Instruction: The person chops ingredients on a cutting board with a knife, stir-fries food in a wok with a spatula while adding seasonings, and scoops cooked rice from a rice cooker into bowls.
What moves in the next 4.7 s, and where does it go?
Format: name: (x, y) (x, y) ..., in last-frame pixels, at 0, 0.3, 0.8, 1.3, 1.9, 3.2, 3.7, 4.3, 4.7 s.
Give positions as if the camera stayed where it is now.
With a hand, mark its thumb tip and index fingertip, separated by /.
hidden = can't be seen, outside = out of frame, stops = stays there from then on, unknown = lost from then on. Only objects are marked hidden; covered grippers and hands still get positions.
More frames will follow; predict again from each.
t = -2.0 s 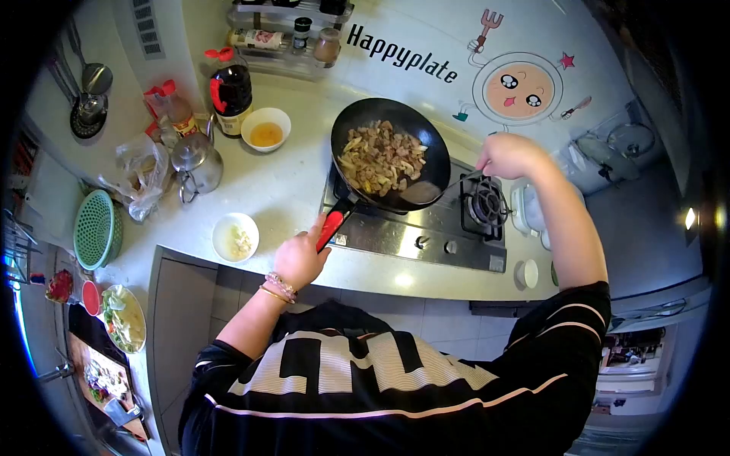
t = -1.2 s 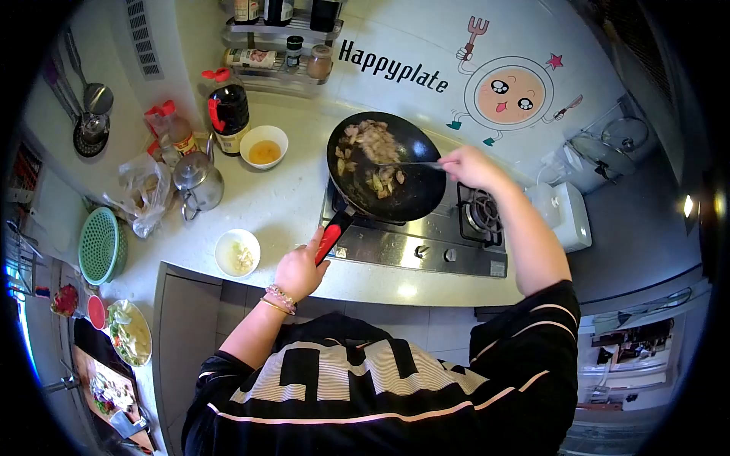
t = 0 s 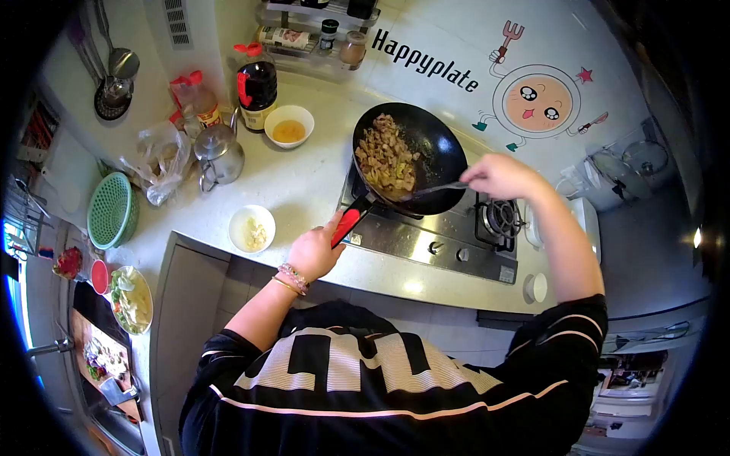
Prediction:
metal spatula: (428, 190) (428, 154) (441, 181) (453, 197) (437, 189) (430, 167) (435, 145) (433, 154) (436, 152)
right hand: (475, 187)/(465, 184) (484, 162)/(479, 162) (493, 183)/(489, 181) (502, 176)/(493, 175) (481, 185)/(470, 181) (466, 177)/(460, 172) (474, 153)/(473, 153) (476, 154)/(474, 157) (454, 180)/(452, 191)

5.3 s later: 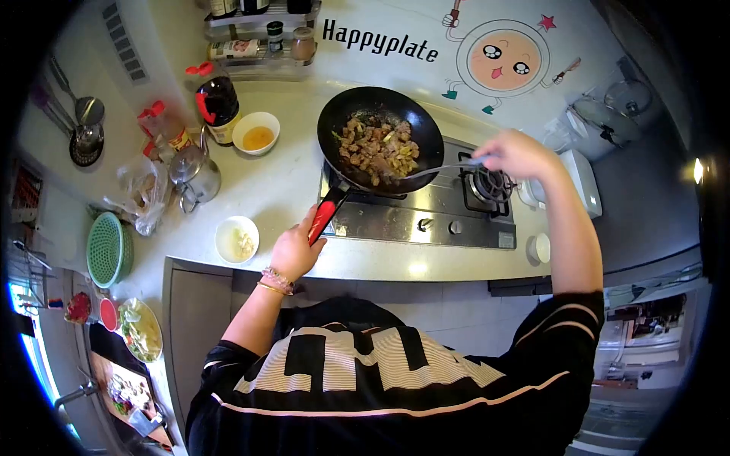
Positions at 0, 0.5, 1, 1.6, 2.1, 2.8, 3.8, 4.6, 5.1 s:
metal spatula: (422, 172) (414, 135) (402, 129) (436, 162) (418, 172) (392, 146) (395, 187) stops
small plain white bowl: (538, 249) (538, 249) (538, 249) (538, 249) (538, 249) (538, 249) hidden (541, 249) (480, 289)
left hand: (324, 242)/(313, 205) (323, 242)/(311, 207) (323, 241)/(312, 206) (322, 242)/(312, 205) (322, 241)/(312, 205) (321, 241)/(314, 218) (287, 214)/(309, 223) (341, 369)/(346, 369) (310, 387)/(313, 384)
right hand: (488, 165)/(476, 155) (464, 131)/(462, 132) (444, 127)/(439, 125) (470, 137)/(471, 135) (465, 152)/(453, 149) (424, 169)/(421, 165) (458, 266)/(457, 252) (537, 254)/(539, 249) (486, 292)/(481, 277)

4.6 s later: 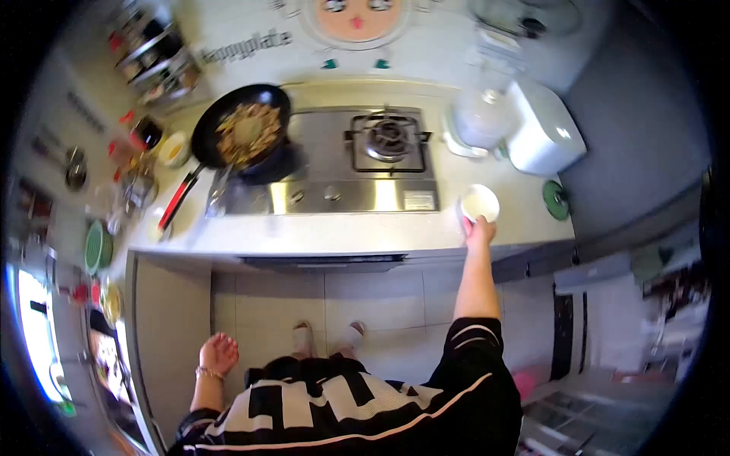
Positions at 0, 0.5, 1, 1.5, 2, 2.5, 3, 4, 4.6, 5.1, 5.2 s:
small plain white bowl: (478, 206) (312, 254) (97, 335) (76, 326) (73, 336) (108, 255) (129, 229) stops
dish rack drawer with black front: (323, 261) (323, 261) (323, 261) (323, 261) (323, 261) (323, 261) (323, 261) (322, 284) (323, 314) stops
left hand: (217, 335)/(222, 336) (199, 350)/(205, 349) (146, 382)/(152, 379) (167, 419)/(168, 416) (156, 407)/(158, 404) (147, 380)/(150, 379) (150, 373)/(154, 373) (190, 347)/(195, 349) (187, 340)/(190, 342) (180, 361)/(182, 365) (179, 371)/(180, 375)
right hand: (477, 214)/(485, 209) (339, 259)/(343, 242) (115, 326)/(115, 315) (88, 321)/(77, 308) (86, 334)/(80, 335) (117, 256)/(123, 248) (135, 235)/(149, 234) (335, 292)/(319, 290) (331, 328)/(316, 329) (333, 328)/(344, 324) (321, 314)/(327, 304)

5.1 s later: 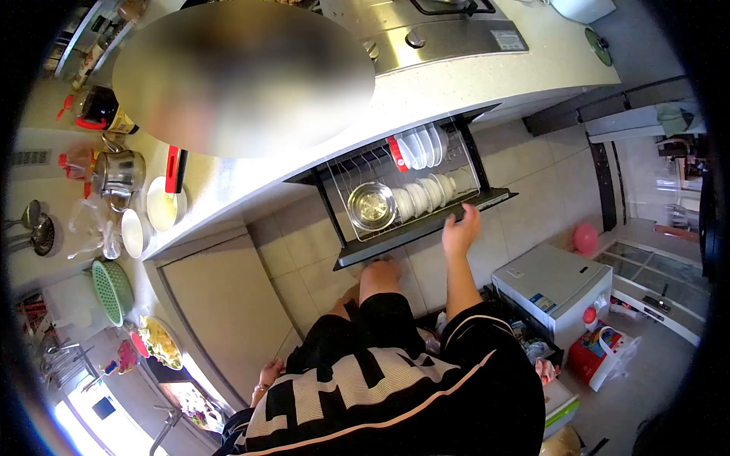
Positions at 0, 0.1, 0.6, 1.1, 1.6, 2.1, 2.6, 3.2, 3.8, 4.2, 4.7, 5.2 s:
red and white bowl: (397, 154) (397, 154) (407, 149) (387, 178) (351, 230) (228, 317) (229, 332) (344, 287) (572, 91) (595, 50) (585, 44) (580, 48)
left hand: (277, 355)/(280, 357) (281, 368)/(284, 371) (299, 385)/(305, 394) (305, 362)/(320, 374) (307, 359)/(308, 360) (285, 354)/(286, 348) (291, 360)/(289, 352) (328, 296)/(328, 268) (562, 92)/(548, 89) (587, 52)/(577, 51) (580, 49)/(570, 49) (578, 50)/(556, 55)
right hand: (454, 216)/(466, 206) (435, 204)/(441, 188) (401, 169)/(404, 169) (386, 177)/(386, 169) (343, 222)/(349, 211) (267, 320)/(262, 316) (282, 335)/(271, 333) (450, 274)/(440, 242) (589, 143)/(584, 130) (623, 46)/(632, 33) (604, 16)/(613, 6) (604, 15)/(613, 6)

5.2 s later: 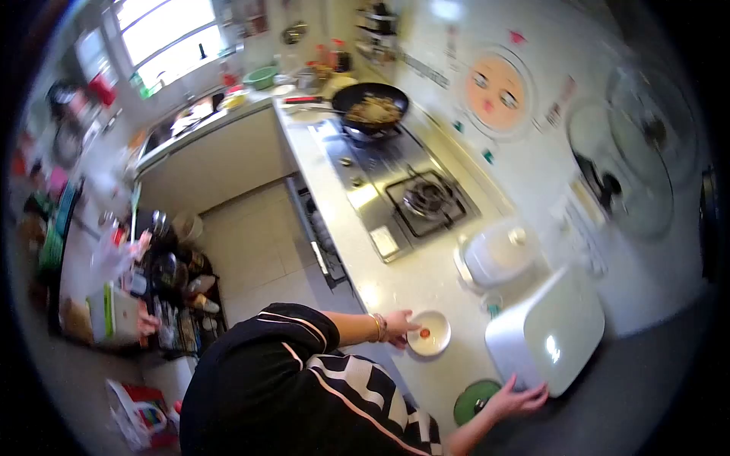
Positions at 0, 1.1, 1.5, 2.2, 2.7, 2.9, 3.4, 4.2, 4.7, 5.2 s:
white rice paddle: hidden (252, 49) (252, 49) (252, 49) (252, 49) (252, 49) (250, 49) (234, 96) (267, 229) (463, 412)
left hand: (421, 326)/(409, 313) (199, 174)/(202, 177) (195, 146)/(196, 148) (200, 88)/(203, 89) (210, 84)/(213, 84) (212, 81)/(215, 82) (212, 86)/(215, 86) (237, 108)/(240, 104) (263, 207)/(270, 210) (479, 315)/(510, 302)
right hand: (520, 378)/(547, 383) (241, 60)/(240, 53) (251, 20)/(253, 17) (261, 6)/(260, 7) (251, 4)/(252, 3) (251, 33)/(254, 32) (248, 45)/(250, 47) (229, 100)/(232, 95) (259, 222)/(264, 228) (447, 392)/(457, 417)

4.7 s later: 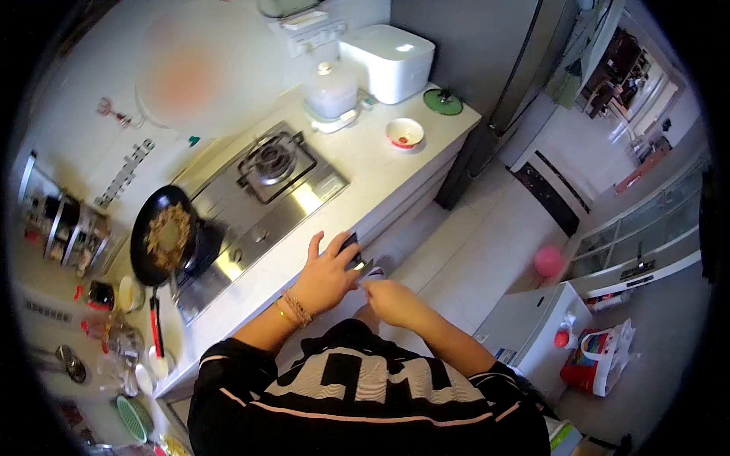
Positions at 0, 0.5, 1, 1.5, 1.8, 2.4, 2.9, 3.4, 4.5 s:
red and white bowl: (404, 135) (404, 135) (404, 135) (404, 135) (404, 135) (404, 135) (404, 135) (404, 135) (385, 71)
white rice paddle: (374, 277) (462, 80) (426, 71) (435, 51) (416, 36) (393, 48) (395, 39) (388, 52) (398, 33)
white rice cooker lid: (388, 44) (388, 44) (388, 44) (374, 14) (367, 8) stops
left hand: (352, 286)/(356, 269) (399, 79)/(390, 59) (405, 65)/(399, 51) (375, 9)/(362, 1) (360, 4)/outside (393, 77)/(377, 76) (392, 75)/(375, 73) (392, 74)/(376, 71) (382, 75)/(366, 76)
right hand: (368, 294)/(370, 289) (452, 94)/(465, 85) (421, 78)/(430, 72) (443, 63)/(440, 57) (430, 38)/(426, 36) (401, 44)/(401, 47) (404, 38)/(403, 40) (392, 51)/(392, 51) (413, 37)/(409, 38)

